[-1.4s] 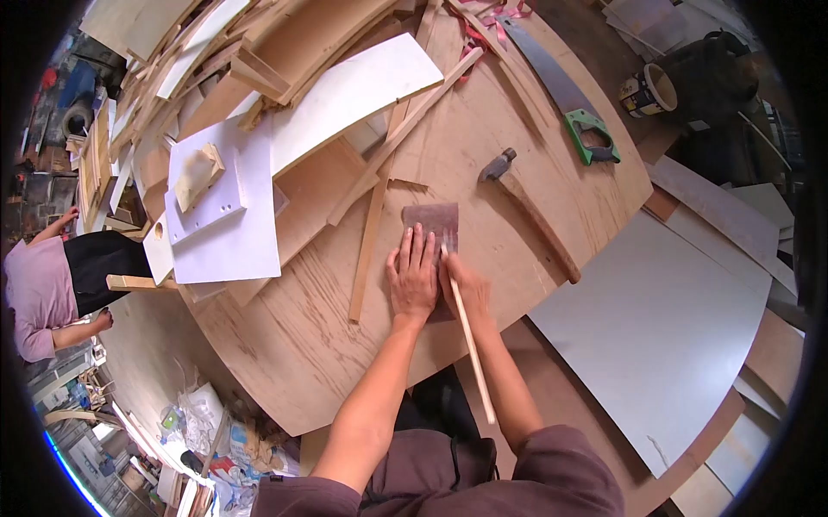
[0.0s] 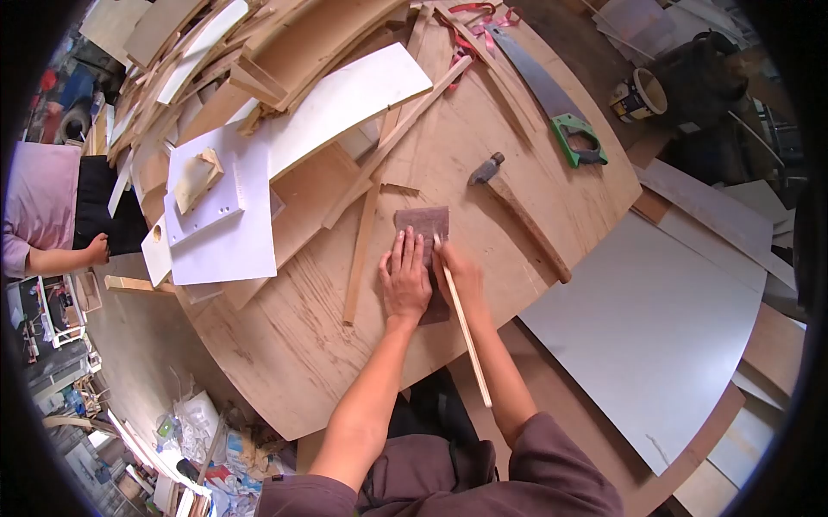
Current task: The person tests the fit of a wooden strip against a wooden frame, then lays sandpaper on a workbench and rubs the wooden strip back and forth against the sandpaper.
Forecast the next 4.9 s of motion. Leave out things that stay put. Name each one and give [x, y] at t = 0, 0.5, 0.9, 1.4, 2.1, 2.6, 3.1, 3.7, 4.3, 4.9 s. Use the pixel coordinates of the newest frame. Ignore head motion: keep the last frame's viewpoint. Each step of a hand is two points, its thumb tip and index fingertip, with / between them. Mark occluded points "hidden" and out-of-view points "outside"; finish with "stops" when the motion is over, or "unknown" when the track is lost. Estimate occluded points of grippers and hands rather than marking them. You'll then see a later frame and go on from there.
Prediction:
thin pale wooden strip: [464, 323] [463, 356] [462, 339] [477, 356] [474, 332] [470, 364] [467, 384] [460, 329] [454, 354] [456, 377]
right hand: [439, 259]/[441, 258] [440, 291]/[443, 288] [440, 279]/[443, 279] [444, 297]/[447, 297] [443, 275]/[443, 273] [440, 305]/[440, 306] [441, 328]/[439, 327] [438, 272]/[436, 269] [435, 296]/[435, 291] [442, 321]/[441, 315]

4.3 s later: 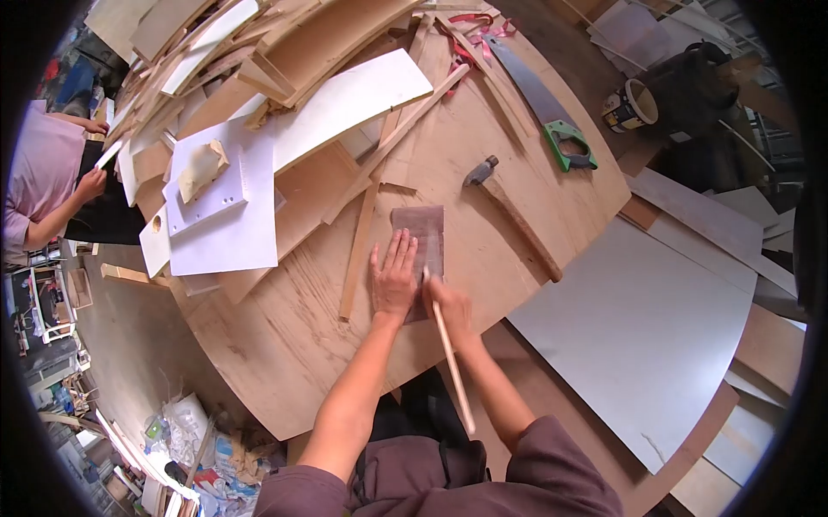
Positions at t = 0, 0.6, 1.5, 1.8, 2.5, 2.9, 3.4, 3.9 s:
thin pale wooden strip: [449, 350] [451, 373] [437, 371] [438, 361] [440, 329] [441, 347] [438, 321] [438, 319]
right hand: [430, 293]/[431, 288] [437, 317]/[436, 312] [429, 313]/[430, 307] [429, 298]/[432, 301] [430, 272]/[431, 268] [429, 284]/[433, 285] [427, 261]/[429, 259] [427, 260]/[429, 259]

